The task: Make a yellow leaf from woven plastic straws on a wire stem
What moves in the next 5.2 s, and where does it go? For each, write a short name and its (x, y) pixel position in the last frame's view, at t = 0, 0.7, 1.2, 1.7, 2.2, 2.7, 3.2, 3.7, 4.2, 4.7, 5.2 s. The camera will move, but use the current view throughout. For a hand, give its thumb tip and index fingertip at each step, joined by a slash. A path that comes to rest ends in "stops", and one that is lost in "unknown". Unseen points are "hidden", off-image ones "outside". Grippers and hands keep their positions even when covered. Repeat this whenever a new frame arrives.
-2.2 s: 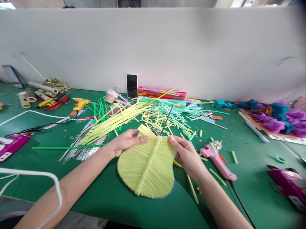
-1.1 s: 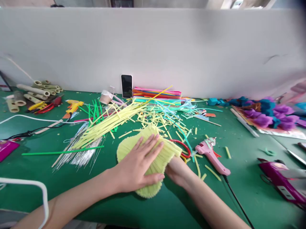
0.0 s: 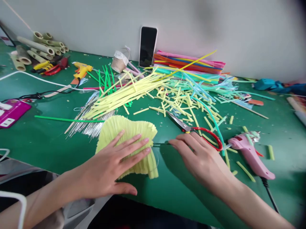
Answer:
left hand: (136, 191)/(151, 151) (141, 178)/(157, 155) (139, 170)/(155, 156) (137, 171)/(154, 158) (138, 172)/(154, 159) (138, 171)/(154, 158) (138, 172)/(154, 158) (139, 171)/(155, 159) stops
right hand: (181, 147)/(170, 144) (154, 182)/(150, 175) (154, 181)/(150, 177) (154, 186)/(151, 186) (148, 172)/(149, 173) (155, 183)/(155, 184) (157, 173)/(155, 171) (157, 181)/(157, 181) (155, 175)/(155, 175) (159, 183)/(159, 180) (155, 179)/(158, 178)

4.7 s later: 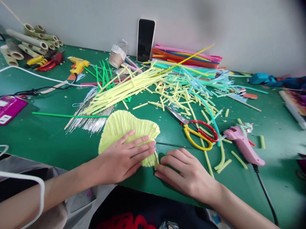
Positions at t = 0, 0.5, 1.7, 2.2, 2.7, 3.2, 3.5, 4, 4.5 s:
right hand: (160, 172)/(160, 169) (156, 168)/(159, 168) (156, 157)/(156, 157) (163, 170)/(161, 166) (159, 158)/(158, 158) (162, 168)/(158, 163) (163, 168)/(159, 167) (159, 161)/(158, 166) (163, 164)/(162, 166)

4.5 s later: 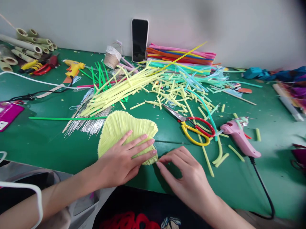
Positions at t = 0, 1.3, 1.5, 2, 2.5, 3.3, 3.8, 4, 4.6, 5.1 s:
left hand: (139, 163)/(158, 153) (140, 161)/(156, 149) (140, 162)/(156, 150) (139, 161)/(156, 149) (139, 161)/(156, 149) (139, 161)/(155, 149) (140, 161)/(156, 149) (141, 163)/(155, 150) (141, 163)/(155, 150) (138, 161)/(154, 147)
right hand: (161, 161)/(160, 164) (165, 168)/(157, 160) (160, 169)/(155, 160) (162, 168)/(158, 157) (162, 165)/(158, 162) (168, 164)/(164, 174) (166, 163)/(163, 172) (163, 163)/(161, 171) (162, 163)/(155, 162) (155, 154)/(158, 153)

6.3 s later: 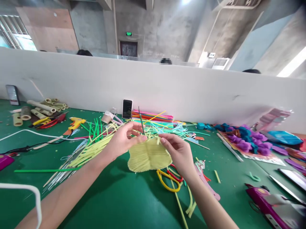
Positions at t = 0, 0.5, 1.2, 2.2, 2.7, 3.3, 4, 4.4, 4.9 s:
left hand: (148, 138)/(145, 130) (156, 140)/(152, 140) (156, 139)/(151, 139) (154, 142)/(150, 140) (154, 143)/(147, 142) (154, 142)/(148, 141) (154, 145)/(142, 145) stops
right hand: (162, 137)/(160, 136) (159, 139)/(155, 139) (155, 138)/(157, 140) (155, 135)/(154, 138) (157, 134)/(152, 137) (156, 136)/(154, 139) (156, 138)/(154, 140) (156, 140)/(153, 140) (157, 137)/(154, 139)

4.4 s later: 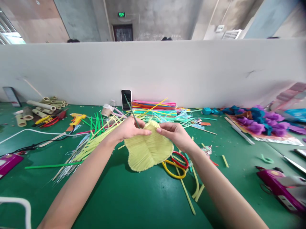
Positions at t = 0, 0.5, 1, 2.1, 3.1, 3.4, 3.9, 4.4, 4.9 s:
yellow woven leaf on wire stem: (148, 148) (149, 148) (151, 146) (150, 139) (146, 127) (145, 129) (143, 131) (142, 131) (143, 128)
left hand: (153, 133)/(145, 135) (153, 135)/(143, 135) (147, 136)/(147, 126) (153, 137)/(152, 131) (140, 133)/(138, 126) (137, 132)/(136, 126) (139, 133)/(137, 125) (137, 131)/(136, 125) (128, 124)/(128, 127)
right hand: (157, 129)/(154, 130) (157, 126)/(155, 128) (160, 123)/(159, 126) (156, 126)/(156, 124) (164, 118)/(163, 120) (162, 121)/(161, 126) (153, 129)/(153, 128) (154, 128)/(154, 128) (158, 125)/(157, 128)

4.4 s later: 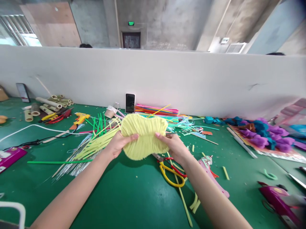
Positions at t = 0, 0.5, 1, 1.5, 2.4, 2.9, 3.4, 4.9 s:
yellow woven leaf on wire stem: (144, 135) (144, 132) (139, 128) (139, 128) (142, 128) (142, 127) (143, 123) (133, 136)
left hand: (138, 135)/(138, 129) (130, 128)/(130, 130) (127, 124)/(126, 128) (126, 124)/(126, 127) (130, 125)/(130, 127) (128, 125)/(129, 126) (136, 135)/(136, 128) unknown
right hand: (156, 133)/(155, 133) (159, 130)/(158, 133) (161, 139)/(158, 138) (158, 138)/(157, 141) (158, 138)/(161, 139) (157, 139)/(157, 136) (163, 135)/(161, 135) (156, 141)/(156, 135)

